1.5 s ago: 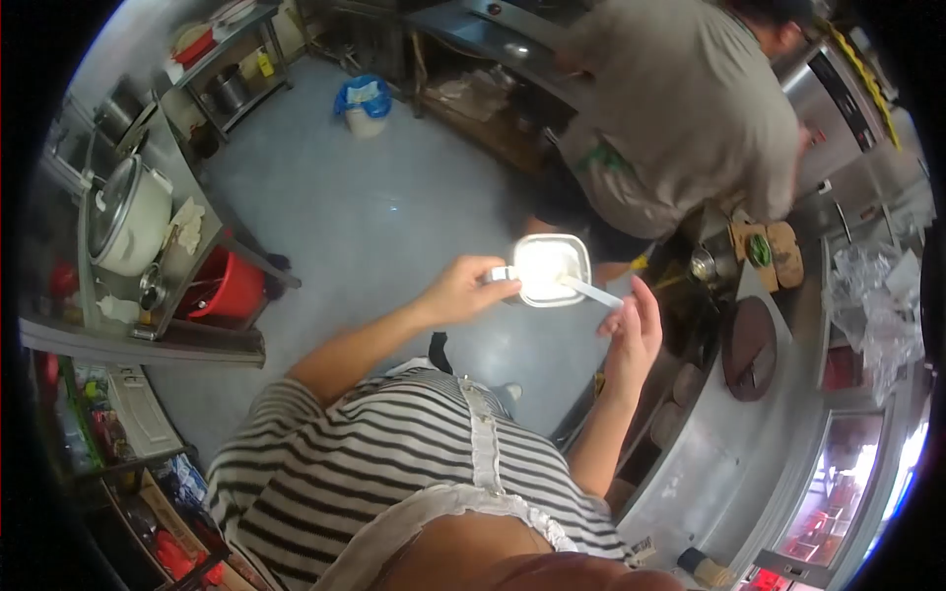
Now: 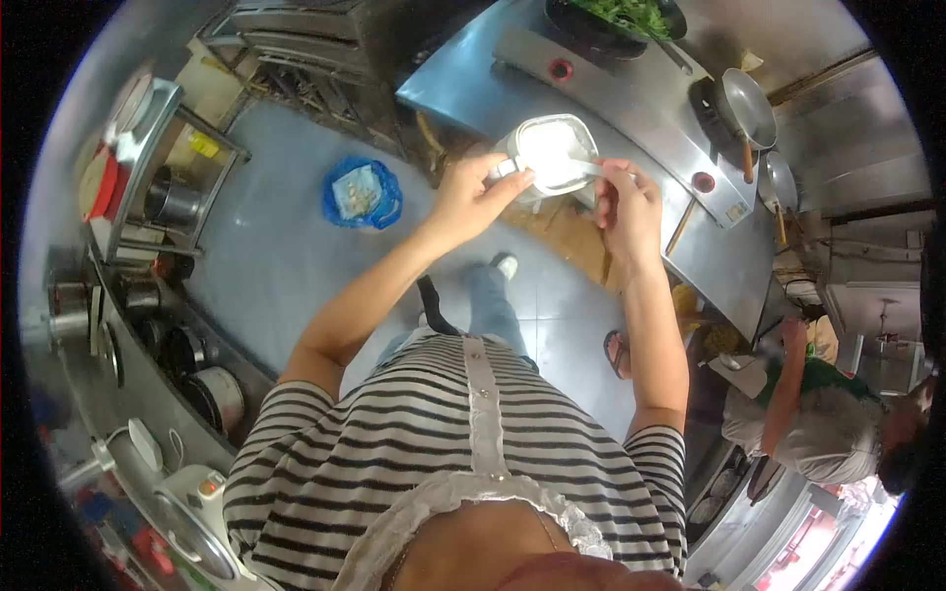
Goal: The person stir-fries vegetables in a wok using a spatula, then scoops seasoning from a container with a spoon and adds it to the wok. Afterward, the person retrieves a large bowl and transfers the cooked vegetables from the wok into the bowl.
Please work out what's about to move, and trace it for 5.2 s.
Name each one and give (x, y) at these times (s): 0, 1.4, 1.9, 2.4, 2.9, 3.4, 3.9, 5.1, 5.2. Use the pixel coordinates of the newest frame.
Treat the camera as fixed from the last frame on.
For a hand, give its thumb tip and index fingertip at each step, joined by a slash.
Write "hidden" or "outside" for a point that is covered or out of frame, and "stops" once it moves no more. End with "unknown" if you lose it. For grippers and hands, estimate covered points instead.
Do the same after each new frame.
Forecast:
small seasoning container with handle: (554, 155) (554, 59) (657, 190) (674, 190) stops
small white seasoning spoon: (581, 167) (574, 35) hidden hidden hidden hidden hidden hidden hidden
long metal spatula: (673, 53) (673, 53) (673, 53) (652, 34) (656, 25) (669, 9) (654, 6) (646, 10) (636, 11)
black wok with wooden handle: (615, 21) (615, 21) (615, 21) (615, 21) (615, 21) (611, 10) (609, 5) outside outside
stir-fried chopped greens: (624, 13) (624, 13) (624, 13) (624, 13) outside (604, 5) (603, 15) (592, 5) (593, 6)
left hand: (530, 178)/(526, 180) (531, 65)/(528, 71) (644, 195)/(635, 195) (536, 117)/(540, 117) outside outside outside outside outside
right hand: (608, 170)/(597, 168) (597, 41)/(597, 39) (720, 208)/(735, 205) (663, 56)/(667, 41) (688, 42)/(680, 28) (686, 7)/(686, 6) (665, 7)/(675, 12) (692, 20)/(673, 5) (674, 23)/(657, 8)

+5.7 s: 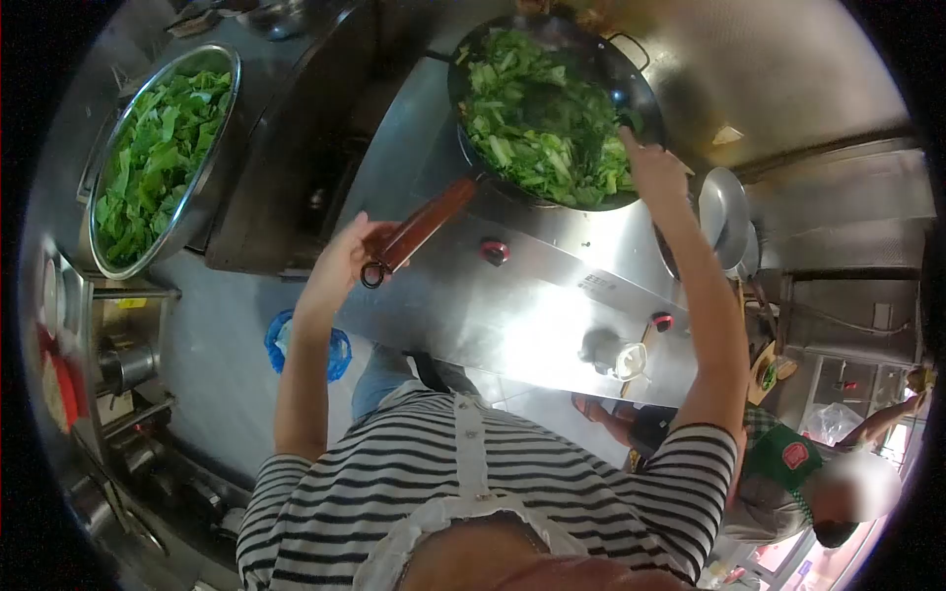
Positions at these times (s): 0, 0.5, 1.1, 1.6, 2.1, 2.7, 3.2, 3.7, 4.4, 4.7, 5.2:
long metal spatula: (619, 130) (622, 153) (631, 176) (679, 188) (688, 187) (674, 154) (622, 124) (693, 118) (605, 177) (636, 116) (605, 157)
left hand: (386, 219)/(403, 219) (459, 192)/(452, 187) (409, 171)/(398, 172) (448, 97)/(451, 91) (289, 284)/(296, 285) (302, 266)/(309, 264) (283, 287)/(292, 287) (305, 281)/(314, 283) (411, 217)/(423, 224) (428, 238)/(433, 235) (427, 235)/(432, 231)
right hand: (647, 167)/(632, 137) (656, 196)/(638, 165) (669, 223)/(656, 188) (728, 218)/(707, 192) (740, 204)/(723, 184) (695, 166)/(693, 155) (642, 147)/(651, 152) (715, 130)/(722, 133) (669, 234)/(648, 197) (660, 152)/(653, 131) (633, 195)/(622, 165)

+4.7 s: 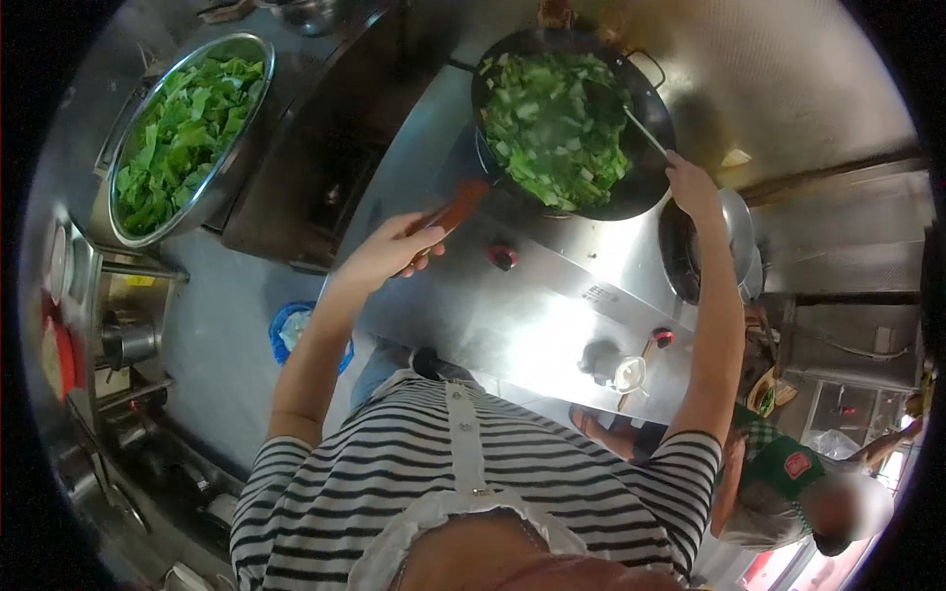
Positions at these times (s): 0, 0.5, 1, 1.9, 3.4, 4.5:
long metal spatula: (646, 133) (614, 171) (621, 168) (617, 202) (612, 154) (624, 201)
right hand: (667, 168)/(661, 147) (639, 206)/(629, 178) (645, 206)/(635, 177) (657, 245)/(655, 223) (645, 198)/(642, 177) (662, 245)/(666, 228)

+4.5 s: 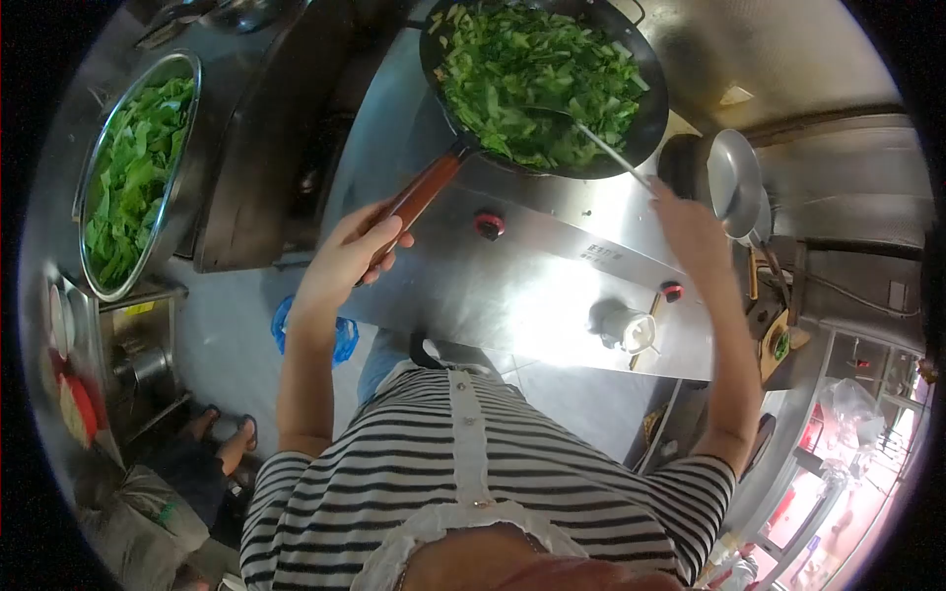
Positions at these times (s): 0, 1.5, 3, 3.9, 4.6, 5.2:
long metal spatula: (615, 155) (555, 17) (571, 129) (711, 101) (669, 111) (571, 28)
black wok with wooden handle: (542, 83) (544, 62) (544, 76) (540, 71) stops
stir-fried chopped greens: (537, 84) (529, 91) (530, 89) (521, 68) (507, 82) (516, 95)
right hand: (663, 204)/(666, 182) (621, 32)/(592, 14) (627, 163)/(618, 150) (728, 109)/(745, 122) (726, 156)/(722, 131) (635, 45)/(620, 26)

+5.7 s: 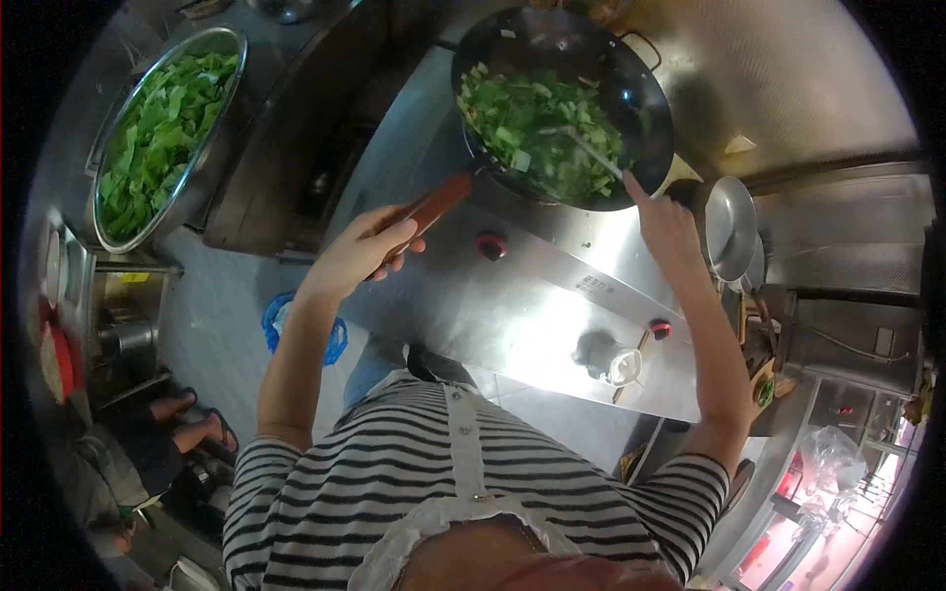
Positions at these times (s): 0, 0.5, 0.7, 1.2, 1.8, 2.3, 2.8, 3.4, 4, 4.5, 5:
long metal spatula: (596, 154) (590, 182) (601, 136) (615, 159) (604, 125) (628, 151) (556, 132) (632, 215) (671, 231) (675, 249) (680, 246)
stir-fried chopped greens: (540, 131) (545, 124) stops
small piece of green vegetable: hidden hidden hidden hidden hidden hidden hidden hidden hidden (578, 140) (750, 419)
left hand: (415, 221)/(422, 220) (416, 223)/(424, 219) (416, 223)/(424, 218) (415, 224)/(423, 215) (415, 221)/(423, 218) (416, 222)/(424, 215) (415, 221)/(424, 215) (461, 130)/(461, 119) (554, 148)/(549, 139) (580, 138)/(573, 131) (744, 412)/(746, 396)
right hand: (654, 210)/(636, 175) (622, 233)/(616, 197) (630, 179)/(619, 150) (643, 200)/(638, 176) (620, 168)/(615, 143) (637, 176)/(636, 159) (590, 178)/(588, 154) (639, 279)/(648, 254) (657, 286)/(659, 267) (658, 302)/(660, 283) (661, 301)/(664, 283)

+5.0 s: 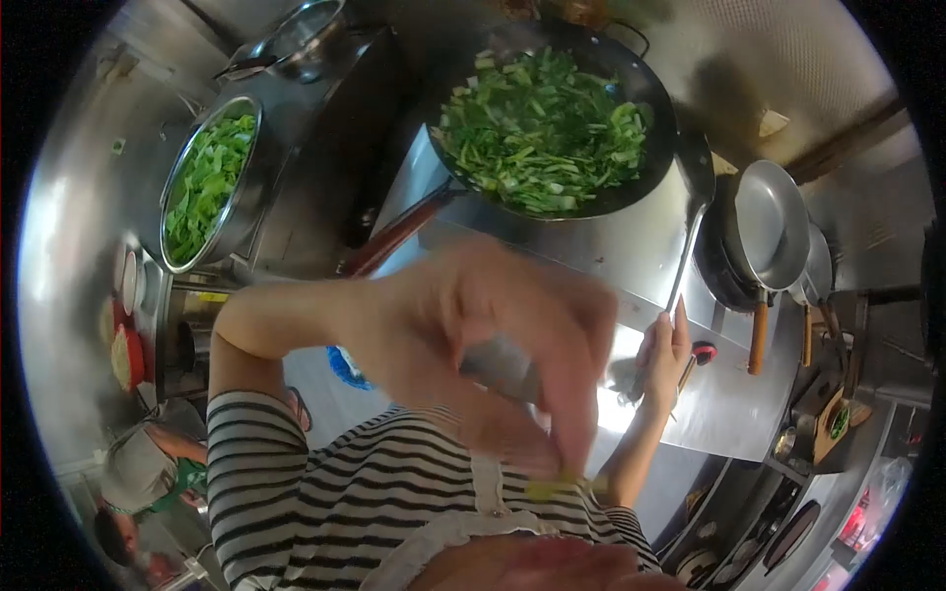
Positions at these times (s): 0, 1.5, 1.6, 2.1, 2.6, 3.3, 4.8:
long metal spatula: (687, 247) (690, 187) (671, 187) (723, 120) (611, 136) (584, 157) (299, 467)
stir-fried chopped greens: (541, 130) (541, 130) (541, 130) (541, 128) (513, 129) (513, 146) (260, 455)
left hand: (532, 468)/(558, 444) (494, 278)/(498, 292) (502, 279)/(503, 283) (439, 287)/(433, 277) (345, 344)/(345, 344) (381, 422)/(382, 422) (329, 446)/(316, 434)
right hand: (664, 315)/(675, 295) (716, 196)/(698, 171) (697, 197)/(686, 177) (727, 95)/(742, 102) (642, 150)/(649, 148) (662, 168)/(615, 148) (249, 443)/(230, 432)

